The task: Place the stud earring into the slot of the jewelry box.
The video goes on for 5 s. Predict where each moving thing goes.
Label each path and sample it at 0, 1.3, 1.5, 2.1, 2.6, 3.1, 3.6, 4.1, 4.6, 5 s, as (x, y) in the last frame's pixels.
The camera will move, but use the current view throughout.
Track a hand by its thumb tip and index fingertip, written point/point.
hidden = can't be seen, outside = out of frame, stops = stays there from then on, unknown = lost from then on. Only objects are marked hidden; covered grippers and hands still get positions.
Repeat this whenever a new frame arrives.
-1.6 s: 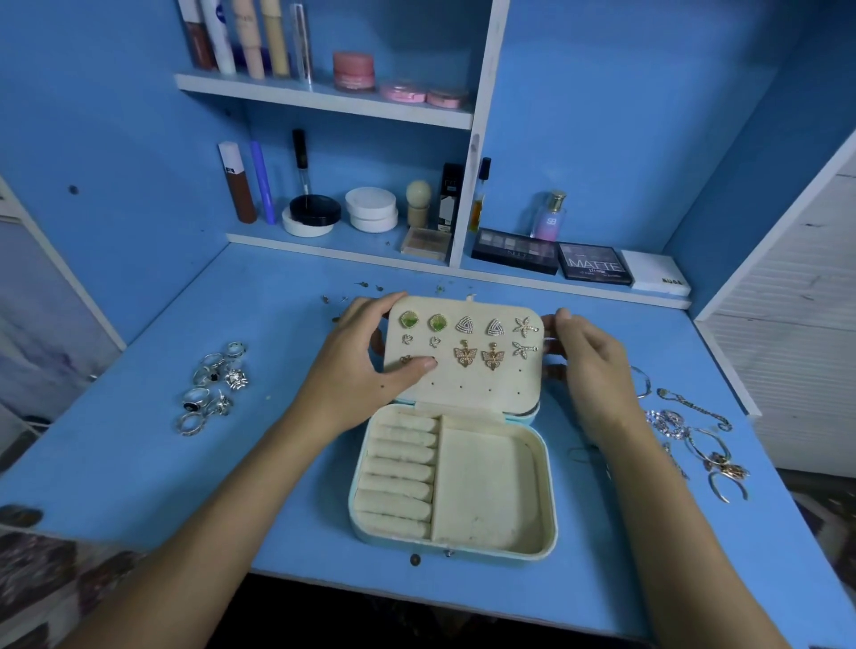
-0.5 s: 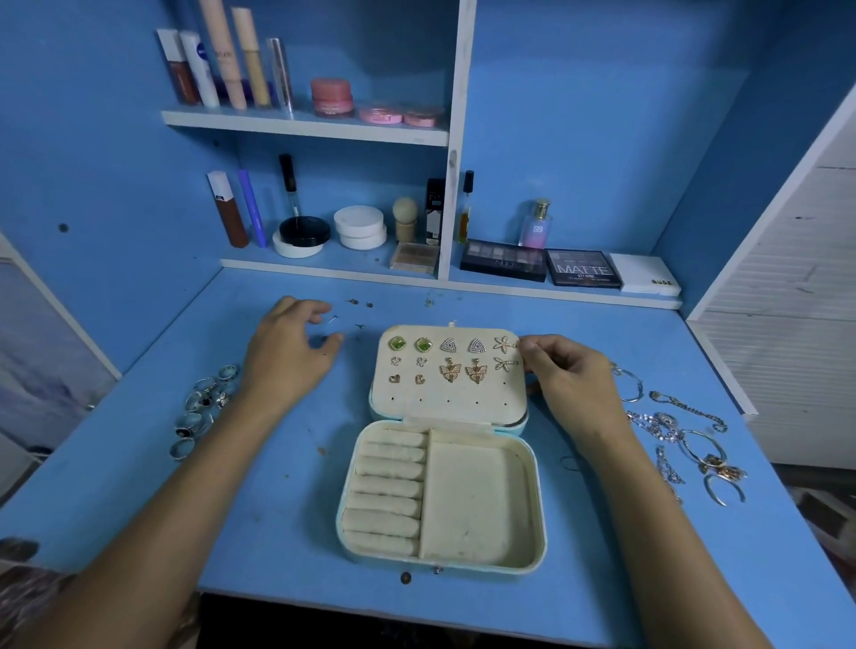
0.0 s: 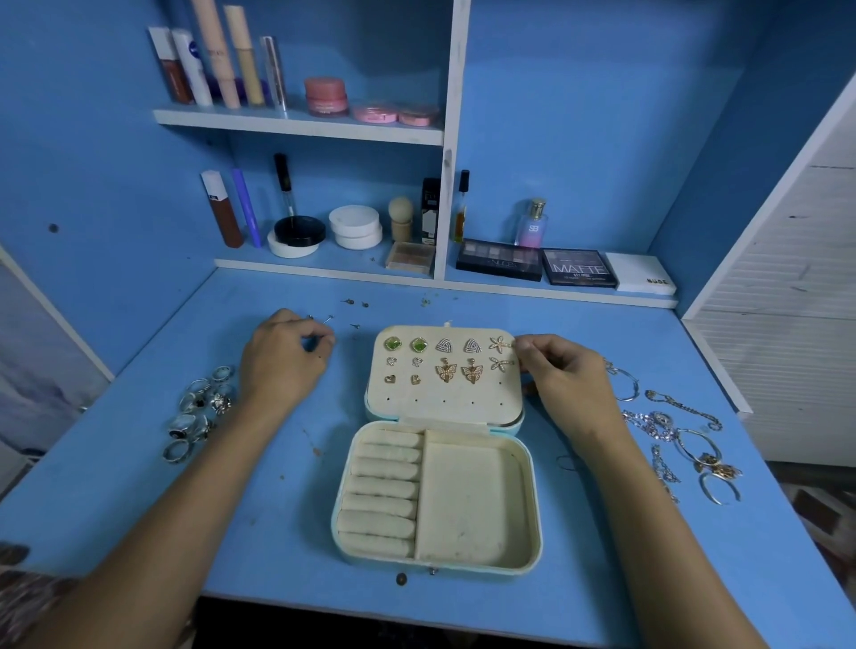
small gold stud earring: (330, 335) (401, 358) (406, 368) (414, 377) (426, 381) (444, 386) (450, 387) hidden hidden hidden
left hand: (328, 335)/(330, 333) (387, 367)/(399, 347) (397, 372)/(406, 356) (409, 382)/(406, 378) (420, 388)/(428, 372) (444, 392)/(443, 384) (449, 392)/(453, 378) (444, 369)/(410, 304) (445, 374)/(416, 321) (446, 376)/(418, 324)
right hand: (520, 341)/(507, 353) (481, 343)/(503, 324) (475, 348)/(501, 324) (457, 359)/(500, 315) (450, 362)/(494, 316) (453, 364)/(496, 317) (453, 363)/(496, 317) (453, 363)/(494, 318) (469, 347)/(490, 323) (494, 294)/(491, 307)

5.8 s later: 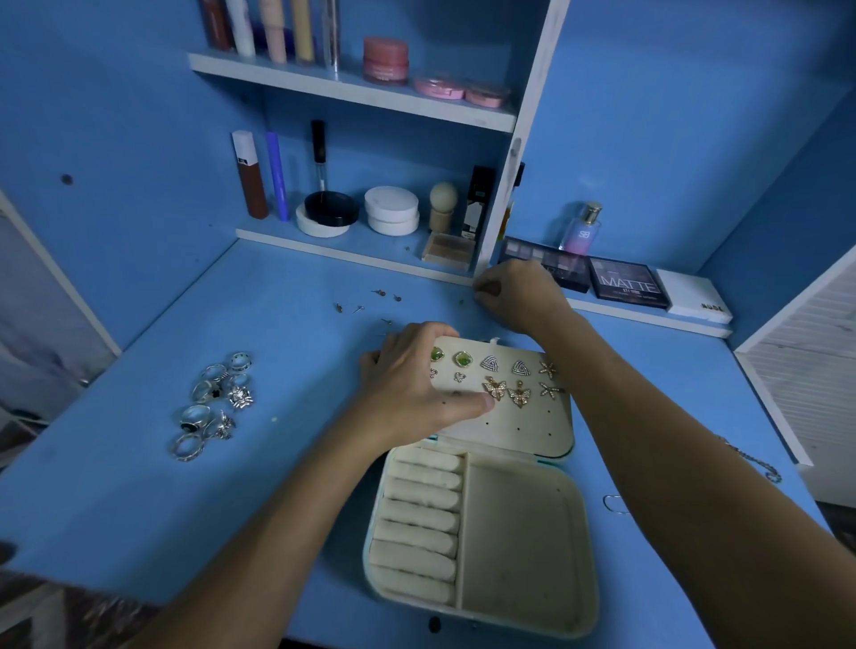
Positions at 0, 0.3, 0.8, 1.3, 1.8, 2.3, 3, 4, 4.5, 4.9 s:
cream earring panel of the jewelry box: (487, 395) (486, 394) (490, 394) (498, 387) (517, 436) (509, 479) (514, 495) (512, 494) stops
tiny earring back: (475, 294) (476, 293) (501, 300) (548, 313) (541, 355) (527, 385) (505, 436) (496, 450) stops
left hand: (493, 395)/(460, 331) (494, 395)/(461, 332) (491, 394)/(463, 330) (507, 402)/(468, 317) (506, 436)/(462, 392) (451, 433)/(452, 470) (492, 446)/(451, 471) (481, 442)/(452, 476) (467, 433)/(452, 475) (465, 430)/(445, 470)
right hand: (481, 289)/(474, 290) (484, 285)/(474, 290) (517, 299)/(514, 305) (556, 319)/(551, 315) (552, 360)/(541, 359) (537, 391)/(527, 389) (515, 444)/(500, 414) (504, 453)/(489, 424) (503, 450)/(480, 418) (500, 453)/(485, 425)

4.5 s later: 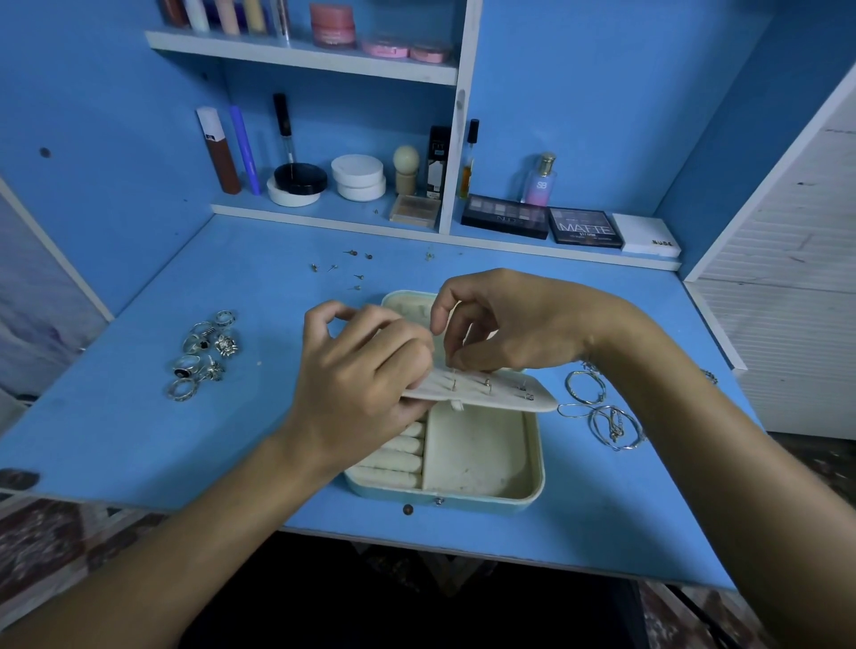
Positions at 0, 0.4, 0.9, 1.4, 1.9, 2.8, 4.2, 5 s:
cream earring panel of the jewelry box: (459, 385) (458, 386) (459, 380) (463, 332) (452, 315) (451, 330) stops
left hand: (422, 345)/(407, 374) (420, 341)/(403, 373) (421, 342)/(405, 366) (458, 346)/(423, 291) (451, 324)/(436, 250) (386, 288)/(400, 281) stops
right hand: (458, 361)/(436, 336) (455, 365)/(440, 341) (471, 340)/(455, 321) (527, 266)/(524, 278) (532, 274)/(512, 282) (522, 289)/(504, 298) (311, 267)/(309, 257) (319, 268)/(314, 266)

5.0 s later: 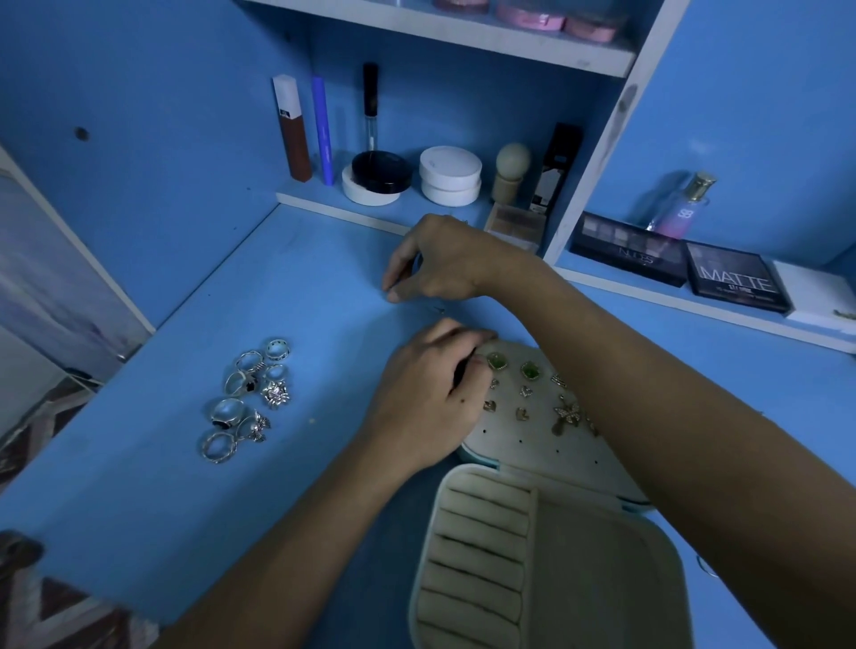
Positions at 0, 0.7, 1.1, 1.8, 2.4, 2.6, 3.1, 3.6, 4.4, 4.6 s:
cream earring panel of the jewelry box: (554, 423) (557, 414) (560, 406) (575, 414) (567, 410) (566, 408) (571, 409) stops
small gold stud earring: (388, 293) (495, 237) (636, 278) (673, 416) (650, 439) (640, 445) (619, 449) hidden hidden hidden
left hand: (479, 354)/(497, 336) (484, 344)/(499, 330) (476, 334)/(505, 319) (564, 365)/(536, 328) (616, 409)/(557, 338) (611, 406)/(561, 334) (620, 406)/(563, 338) (625, 410)/(562, 341) stops
right hand: (393, 295)/(388, 290) (504, 244)/(500, 241) (645, 282)/(645, 273) (681, 422)/(680, 414) (654, 447)/(669, 448) (639, 452)/(670, 455) (618, 452)/(672, 456) (616, 446)/(672, 461) (617, 433)/(692, 360) (611, 431)/(669, 372)

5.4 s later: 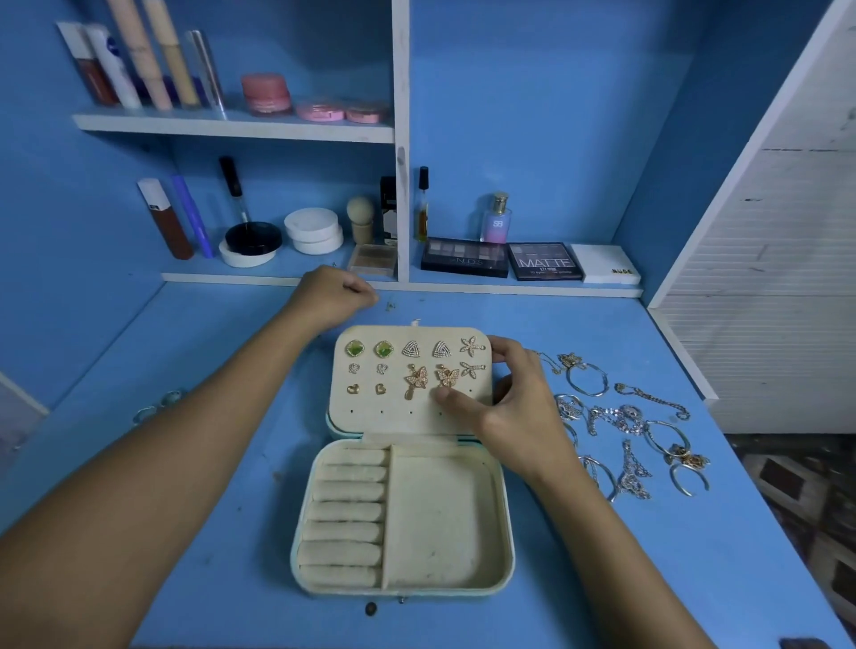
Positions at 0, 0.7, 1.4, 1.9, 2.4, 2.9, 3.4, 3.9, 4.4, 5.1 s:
cream earring panel of the jewelry box: (411, 379) (410, 378) (411, 378) (411, 377) (407, 387) (405, 437) (404, 456) stops
tiny earring back: hidden hidden (393, 302) (381, 271) (365, 271) (404, 297) (437, 377) (440, 414) (444, 436) (444, 440)
left hand: (377, 297)/(376, 296) (399, 302)/(384, 295) (392, 295)/(388, 295) (381, 270)/(371, 273) (360, 273)/(365, 270) (397, 296)/(405, 298) (433, 379)/(438, 376) (438, 417)/(443, 419) (444, 433)/(449, 436) (446, 436)/(451, 440)
right hand: (437, 388)/(471, 342) (438, 389)/(470, 342) (438, 389)/(471, 341) (436, 389)/(474, 338) (438, 408)/(480, 352) (453, 446)/(486, 422) (455, 442)/(467, 440) (468, 446)/(474, 443) (466, 448)/(471, 441) (461, 453)/(472, 442)

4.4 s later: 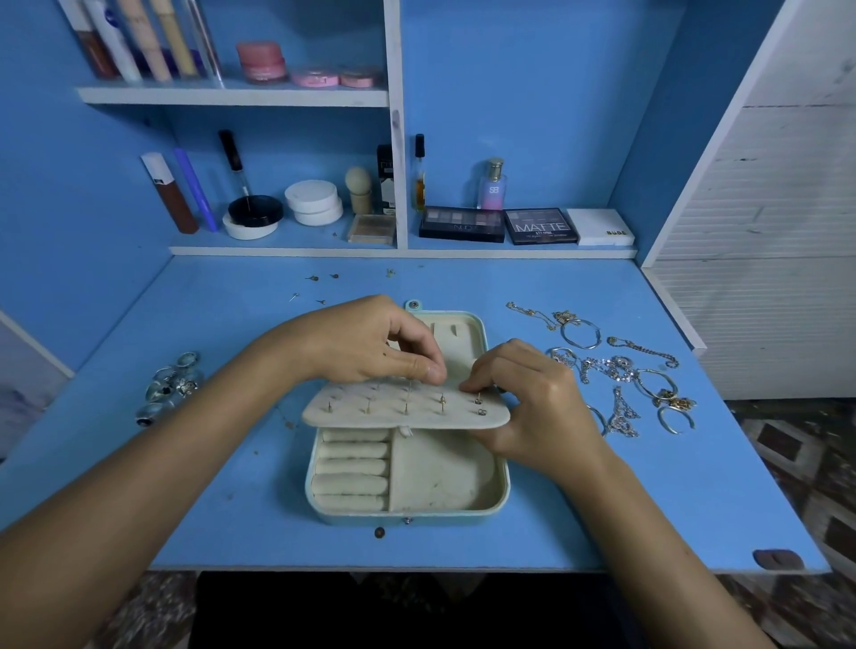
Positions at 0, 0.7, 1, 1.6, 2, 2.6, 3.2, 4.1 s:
cream earring panel of the jewelry box: (407, 404) (406, 405) (406, 404) (406, 405) (405, 403) (405, 404) (405, 391) (410, 330)
left hand: (442, 376)/(447, 378) (445, 379)/(449, 383) (447, 385)/(452, 388) (442, 385)/(447, 389) (439, 386)/(443, 391) (435, 391)/(439, 396) (442, 347)/(452, 353) (318, 279)/(343, 288)
right hand: (464, 392)/(468, 386) (460, 397)/(469, 387) (460, 397)/(469, 386) (462, 393)/(469, 386) (459, 389)/(467, 385) (461, 389)/(468, 386) (466, 385)/(470, 382) (479, 296)/(497, 345)

